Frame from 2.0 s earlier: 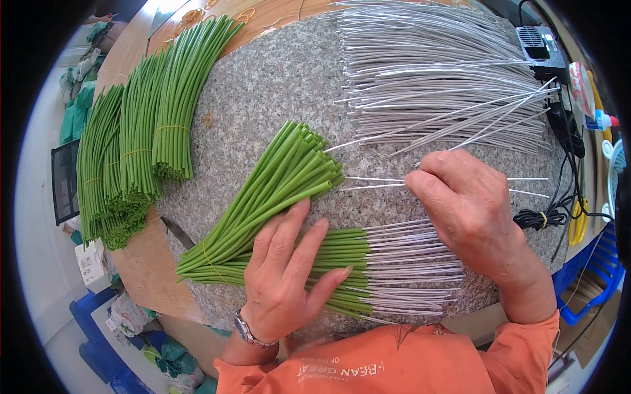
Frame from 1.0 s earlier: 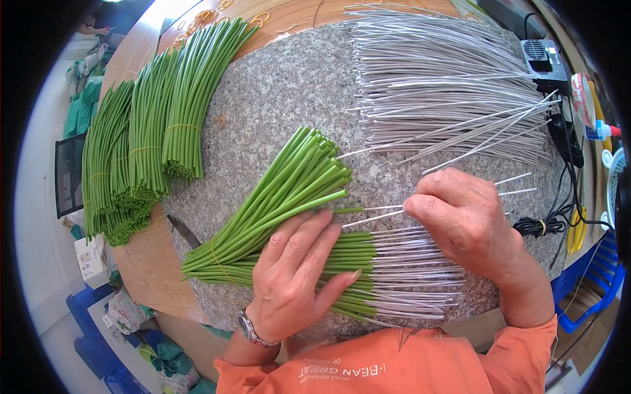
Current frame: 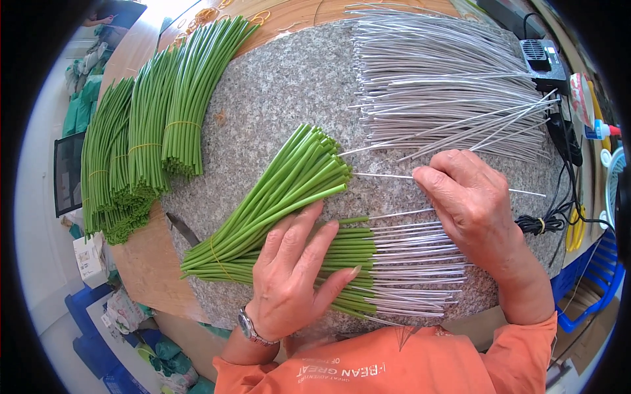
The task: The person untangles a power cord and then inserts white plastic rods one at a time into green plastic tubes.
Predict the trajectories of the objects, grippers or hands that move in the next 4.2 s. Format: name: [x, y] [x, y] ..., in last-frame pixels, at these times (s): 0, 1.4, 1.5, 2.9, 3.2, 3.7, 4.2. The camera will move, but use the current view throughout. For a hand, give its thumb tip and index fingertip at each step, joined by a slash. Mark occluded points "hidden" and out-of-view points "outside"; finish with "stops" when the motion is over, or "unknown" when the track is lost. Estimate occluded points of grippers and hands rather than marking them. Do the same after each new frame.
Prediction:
fanned bundle of green plastic tubes: [276, 217] [276, 218] [279, 217] [279, 218] [278, 221] [281, 243] [286, 241]
white plastic rod: [449, 181] [440, 226] [444, 224] [413, 222] stops
left hand: [348, 270]/[331, 222] [348, 301]/[341, 240] [347, 305]/[342, 240] [345, 305]/[329, 233] [349, 300]/[331, 237] [365, 301]/[339, 247] [363, 304]/[336, 252]
right hand: [434, 189]/[423, 178] [403, 246]/[397, 229] [407, 241]/[399, 219] [449, 258]/[456, 215] [471, 197]/[475, 157] [364, 219]/[316, 182] [411, 152]/[404, 138]

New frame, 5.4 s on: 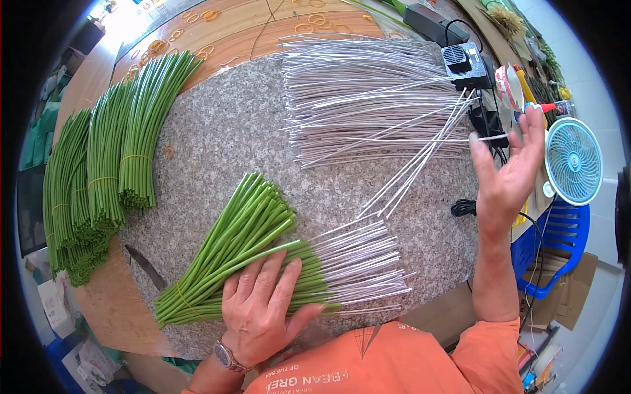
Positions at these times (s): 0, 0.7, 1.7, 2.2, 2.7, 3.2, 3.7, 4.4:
fanned bundle of green plastic tubes: [240, 256] [238, 254] [240, 258] [253, 312] [253, 312] [253, 312] [253, 312] [240, 267]
handful of white plastic rods: hidden [389, 120] [546, 99] [545, 103] [551, 106] [513, 94] [520, 138] [479, 159]
left hand: [319, 308]/[292, 263] [318, 306]/[293, 264] [317, 305]/[291, 262] [324, 322]/[306, 275] [421, 128]/[411, 108] [451, 108]/[442, 108] [348, 155]/outside [252, 270]/[230, 235]
right hand: [472, 137]/[520, 104] [393, 131]/[374, 103] unknown

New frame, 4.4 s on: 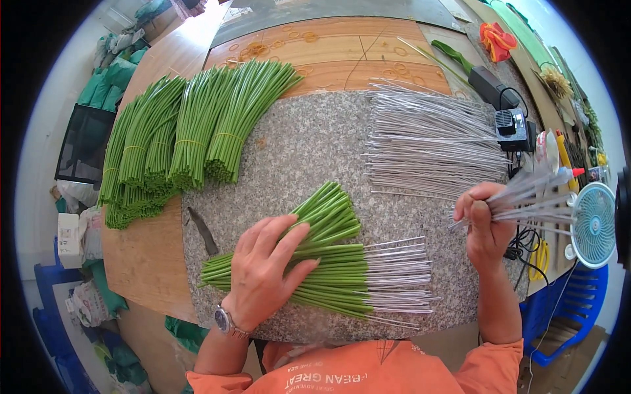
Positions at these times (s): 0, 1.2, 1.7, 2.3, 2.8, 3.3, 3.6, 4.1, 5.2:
fanned bundle of green plastic tubes: [299, 254] [294, 242] stops
handful of white plastic rods: [508, 205] [406, 229] [407, 238] [443, 214] [433, 214] [435, 213] [429, 211] stops
white plastic rod: hidden hidden hidden hidden hidden hidden [427, 233] [419, 240] [404, 275]
left hand: [305, 261]/[300, 224] [298, 249]/[300, 229] [291, 242]/[289, 231] [295, 247]/[294, 237] [293, 250]/[295, 239] [305, 258]/[307, 247] [305, 262]/[307, 248] [304, 260]/[307, 249] [310, 273]/[315, 259]
right hand: [478, 206]/[472, 197] [424, 236]/[412, 210] [429, 239]/[423, 225] [460, 221]/[456, 208] [451, 221]/[451, 208] [459, 219]/[464, 213] [452, 246]/[436, 225] [440, 253]/[424, 235] [386, 290]/[377, 276]

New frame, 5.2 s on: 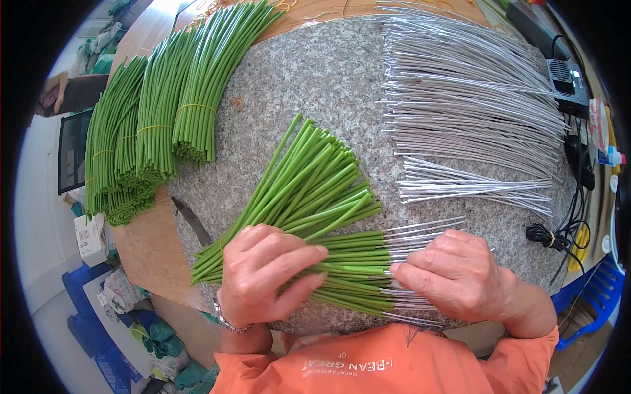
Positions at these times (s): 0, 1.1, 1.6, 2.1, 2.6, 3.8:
white plastic rod: hidden [464, 212] [468, 214] [469, 211] [465, 217] [453, 248]
left hand: [316, 265]/[320, 252] [316, 251]/[314, 240] [315, 250]/[315, 241] [314, 253]/[315, 242] [317, 250]/[320, 240] [352, 265]/[354, 254]
right hand: [411, 284]/[400, 271] [451, 227]/[446, 214] [450, 230]/[448, 218] [454, 227]/[451, 215] [450, 236]/[448, 224] [411, 278]/[405, 258]

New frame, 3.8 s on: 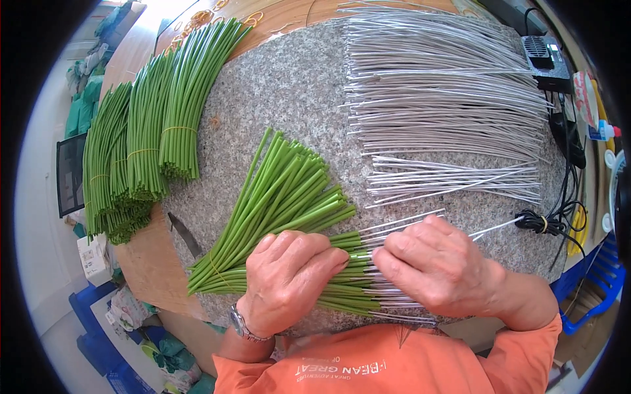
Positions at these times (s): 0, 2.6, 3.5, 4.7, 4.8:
white plastic rod: hidden [452, 208] [436, 216] hidden hidden
white plastic rod: hidden hidden hidden [447, 183] [443, 197]
left hand: [338, 267]/[338, 256] [314, 241]/[316, 230] [321, 240]/[323, 229] [317, 237]/[318, 222] [316, 237]/[317, 224]
right hand: [398, 276]/[389, 257] [432, 230]/[431, 219] [429, 235]/[423, 220] [439, 186]/[446, 180] [438, 207]/[439, 196]

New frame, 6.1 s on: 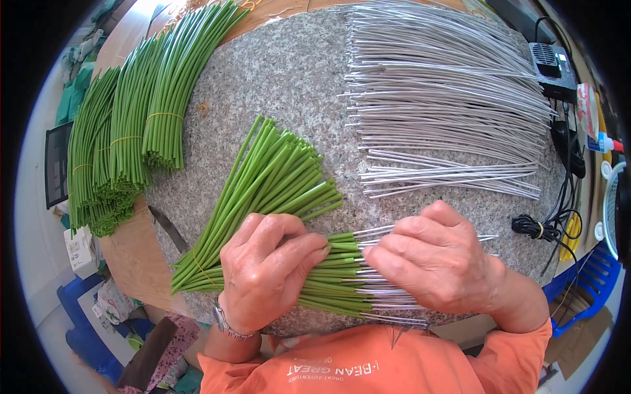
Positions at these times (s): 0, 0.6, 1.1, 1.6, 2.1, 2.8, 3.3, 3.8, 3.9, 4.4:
white plastic rod: hidden [437, 183] [449, 203] [445, 205] [432, 238] hidden hidden hidden hidden hidden
white plastic rod: hidden hidden hidden hidden hidden [437, 178] [449, 195] [444, 198] [445, 198] [442, 204]
left hand: [313, 250]/[315, 241] [307, 231]/[307, 218] [308, 232]/[307, 219] unknown
right hand: [390, 274]/[381, 255] [430, 187]/[436, 183] [436, 219]/[433, 205] [430, 223]/[426, 208] [394, 268]/[384, 246] [444, 180]/[451, 178] [457, 206]/[448, 193] [453, 209]/[445, 197] [453, 209]/[445, 197] [444, 216]/[438, 203]

